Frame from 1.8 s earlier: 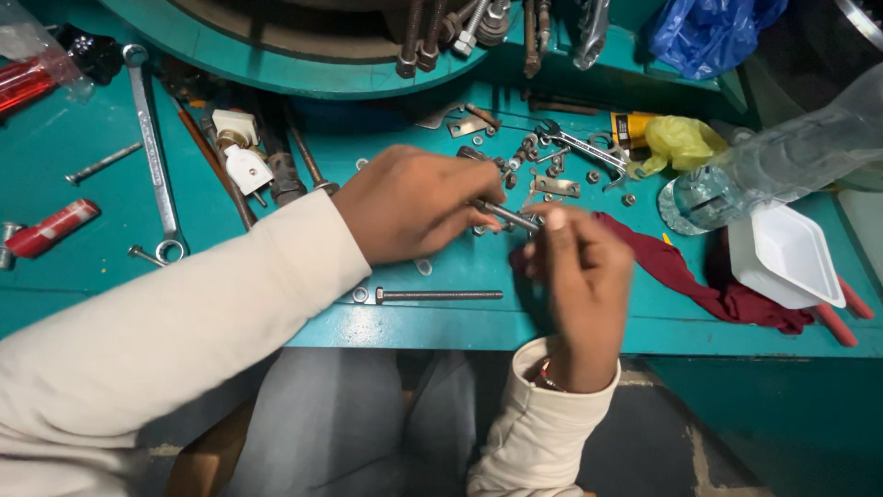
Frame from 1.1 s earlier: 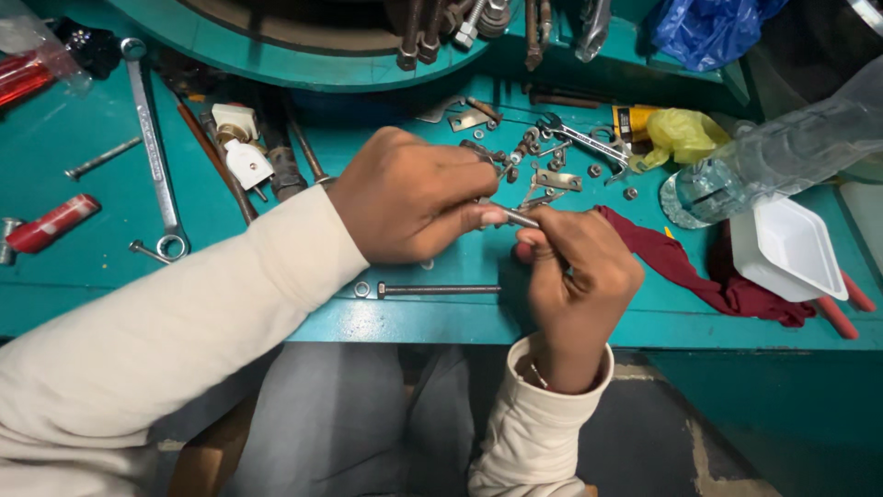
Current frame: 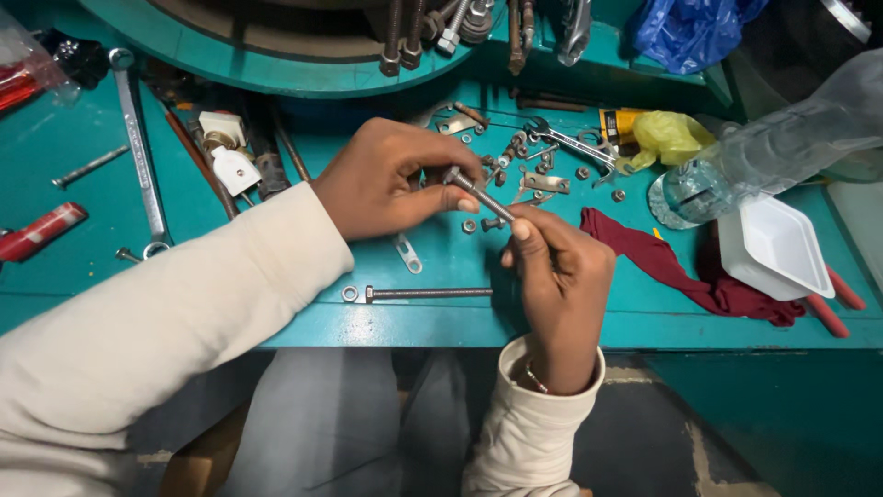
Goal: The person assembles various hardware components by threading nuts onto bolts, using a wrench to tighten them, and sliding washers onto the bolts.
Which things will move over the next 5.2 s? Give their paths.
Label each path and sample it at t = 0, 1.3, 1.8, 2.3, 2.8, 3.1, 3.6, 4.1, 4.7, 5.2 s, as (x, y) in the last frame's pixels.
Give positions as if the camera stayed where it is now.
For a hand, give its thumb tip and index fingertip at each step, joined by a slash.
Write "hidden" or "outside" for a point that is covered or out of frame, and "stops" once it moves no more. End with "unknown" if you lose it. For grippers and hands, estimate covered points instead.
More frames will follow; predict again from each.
long steel hex bolt with threaded nut: (494, 206) (500, 227) (471, 239) (482, 244) (469, 221) (486, 213) (477, 216) (482, 207) (485, 207) (466, 235)
left hand: (471, 211)/(479, 178) (490, 201)/(440, 234) (476, 222)/(469, 204) (473, 240)/(506, 238) (467, 205)/(490, 228) (478, 198)/(502, 189) (464, 197)/(492, 194) (467, 172)/(491, 168) (469, 185)/(496, 178) (457, 219)/(486, 224)
right hand: (515, 216)/(509, 210) (524, 232)/(530, 219) (456, 255)/(467, 248) (501, 272)/(487, 292) (476, 242)/(452, 266) (477, 227)/(485, 207) (478, 249)/(459, 223) (467, 232)/(489, 205) (492, 236)/(502, 202) (469, 277)/(431, 266)

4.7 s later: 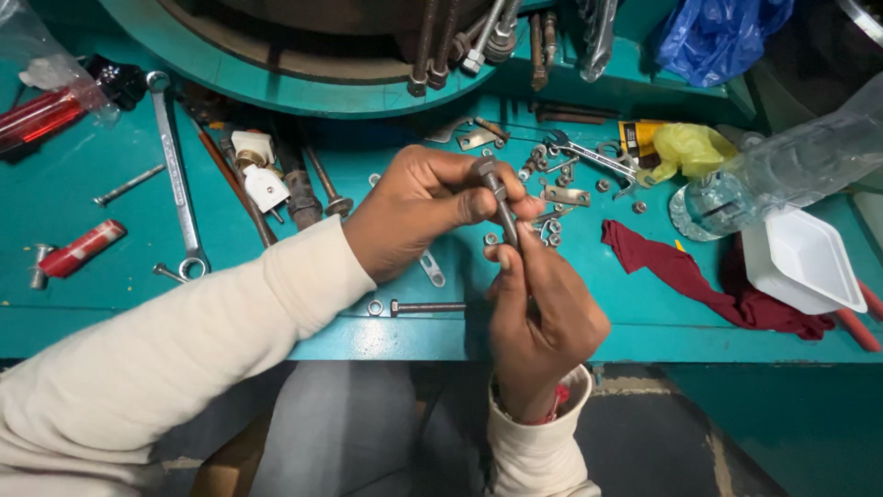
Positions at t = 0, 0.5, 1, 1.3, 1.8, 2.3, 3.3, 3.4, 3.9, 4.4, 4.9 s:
long steel hex bolt with threaded nut: (508, 224) (490, 251) (490, 299) (494, 282) (496, 254) (504, 255) (502, 254) (507, 256) (502, 221) (500, 213) (518, 219)
left hand: (494, 203)/(519, 196) (482, 236)/(509, 241) (473, 268)/(507, 288) (481, 283)/(509, 289) (497, 219)/(518, 215) (491, 247)/(517, 234) (477, 232)/(541, 232) (498, 229)/(557, 245) (501, 176)/(520, 170) (490, 181)/(511, 169) (500, 199)/(508, 183)
right hand: (514, 252)/(524, 219) (492, 292)/(455, 280) (494, 309)/(466, 301) (475, 289)/(460, 274) (516, 262)/(463, 262) (496, 281)/(509, 229) (515, 268)/(512, 314) (524, 269)/(522, 320) (508, 267)/(506, 211) (507, 267)/(499, 212) (530, 244)/(534, 220)

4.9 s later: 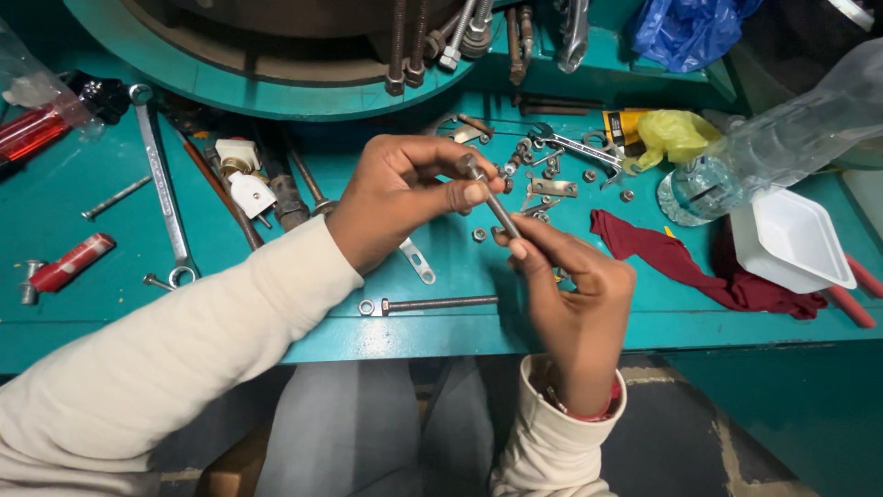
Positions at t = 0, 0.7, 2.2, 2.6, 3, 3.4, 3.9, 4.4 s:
long steel hex bolt with threaded nut: (499, 211) (481, 213) (485, 198) (482, 197) (465, 178) (448, 190) (435, 188) (447, 186)
left hand: (479, 192)/(487, 176) (458, 169)/(506, 162) (463, 158)/(483, 155) (466, 167)/(482, 136) (459, 177)/(453, 164) (455, 163)/(429, 177) (436, 159)/(412, 206) (449, 151)/(434, 175)
right hand: (514, 236)/(516, 212) (512, 239)/(463, 225) (490, 224)/(498, 192) (492, 240)/(490, 195) (473, 171)/(475, 212) (440, 199)/(456, 219) (461, 183)/(452, 163) (450, 200)/(454, 185)

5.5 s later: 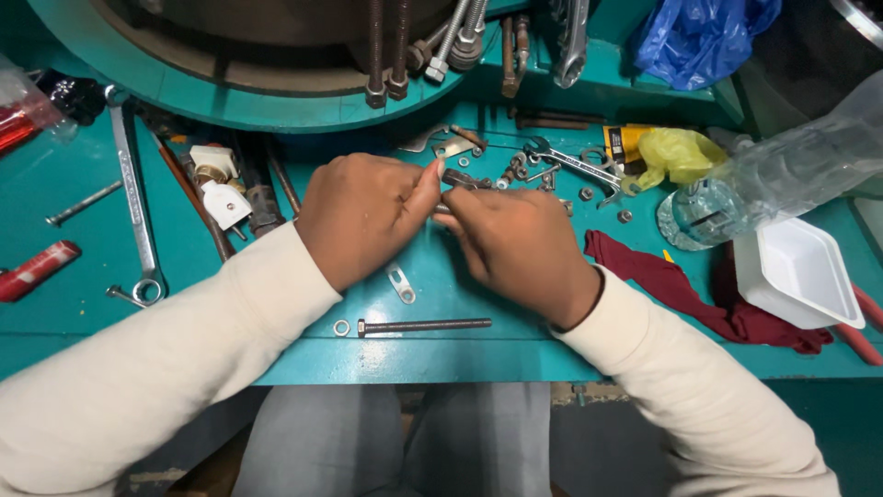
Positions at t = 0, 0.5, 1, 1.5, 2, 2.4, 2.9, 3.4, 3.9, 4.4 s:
long steel hex bolt with threaded nut: (441, 208) (441, 197) (443, 193) (446, 186) (449, 202) (617, 120) (581, 170) (563, 161) (522, 151) (528, 145)
small silver open-ended wrench: (575, 163) (575, 163) (575, 163) (575, 163) (575, 163) (575, 163) (579, 164) (531, 215) (442, 214) (439, 216)
left hand: (441, 172)/(425, 202) (434, 163)/(416, 201) (434, 153)/(412, 191) (437, 149)/(412, 185) (443, 169)/(409, 216) (455, 171)/(442, 173) (462, 198)/(451, 191) (476, 223)/(476, 203) (449, 221)/(467, 207) (457, 223)/(471, 211)
right hand: (440, 225)/(455, 216) (437, 212)/(439, 195) (446, 206)/(449, 202) (459, 200)/(455, 189) (451, 219)/(478, 201) (608, 127)/(613, 122) (587, 177)/(582, 151) (536, 186)/(532, 190) (505, 167)/(465, 160) (514, 161)/(476, 140)

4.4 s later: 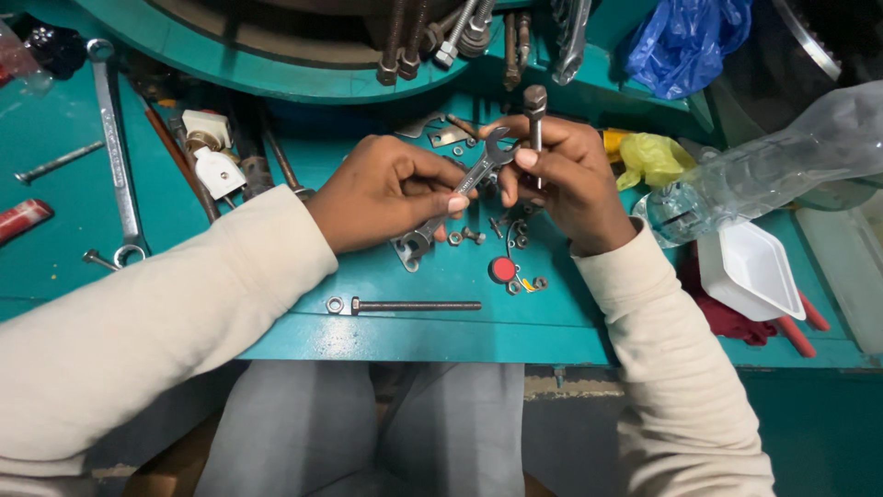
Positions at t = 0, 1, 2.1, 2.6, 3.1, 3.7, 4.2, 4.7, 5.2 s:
long steel hex bolt with threaded nut: (537, 137) (500, 138) (495, 157) (488, 142) (488, 147) (501, 207) (500, 219) (505, 165) (508, 160)
small silver open-ended wrench: (457, 195) (436, 153) (430, 173) (433, 184) (447, 207) (427, 220) (423, 223) (449, 225) (448, 216)
left hand: (468, 205)/(479, 196) (455, 151)/(451, 183) (467, 158)/(459, 193) (462, 144)/(439, 186) (456, 152)/(460, 196) (457, 200)/(438, 243) (469, 213)/(456, 255) (474, 167)/(457, 221) (482, 168)/(463, 216)
right hand: (524, 150)/(487, 131) (505, 144)/(475, 166) (504, 152)/(509, 199) (482, 148)/(490, 165) (477, 156)/(502, 159) (514, 212)/(468, 218) (512, 231)/(509, 260) (495, 168)/(507, 176) (505, 163)/(500, 180)

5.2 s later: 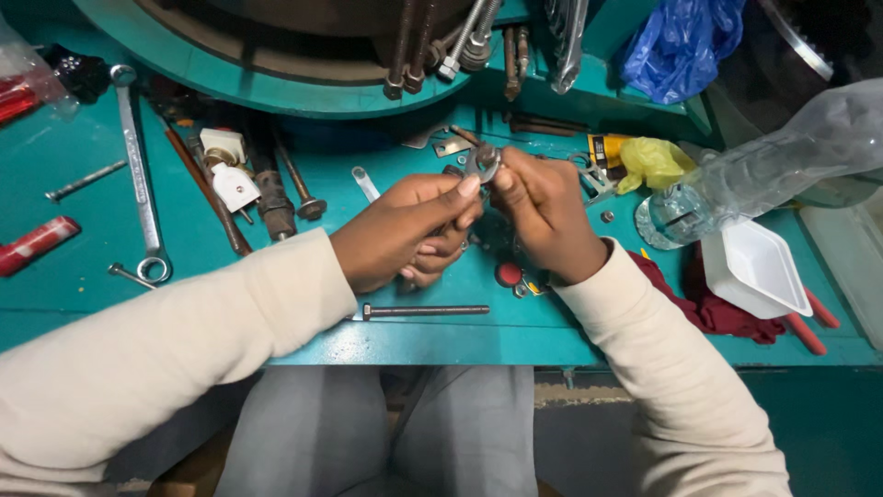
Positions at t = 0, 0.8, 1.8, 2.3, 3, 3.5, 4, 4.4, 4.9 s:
long steel hex bolt with threaded nut: (498, 168) (510, 195) (517, 241) (512, 238) (498, 210) (491, 212) (498, 205) (483, 211) (483, 201)
small silver open-ended wrench: (440, 225) (440, 237) (434, 275) (429, 268) (425, 251) (423, 254) (419, 246) stops
left hand: (472, 178)/(456, 224) (470, 198)/(434, 247) (477, 247)/(424, 280) (472, 244)/(423, 280) (463, 214)/(423, 258) (467, 213)/(426, 257) (463, 206)/(421, 253) (462, 211)/(421, 253) (460, 203)/(435, 248)
right hand: (495, 171)/(491, 187) (523, 200)/(518, 240) (530, 243)/(536, 269) (525, 241)/(538, 261) (501, 212)/(491, 246) (493, 216)/(485, 233) (498, 209)/(482, 223) (490, 216)/(483, 239) (493, 211)/(462, 224)

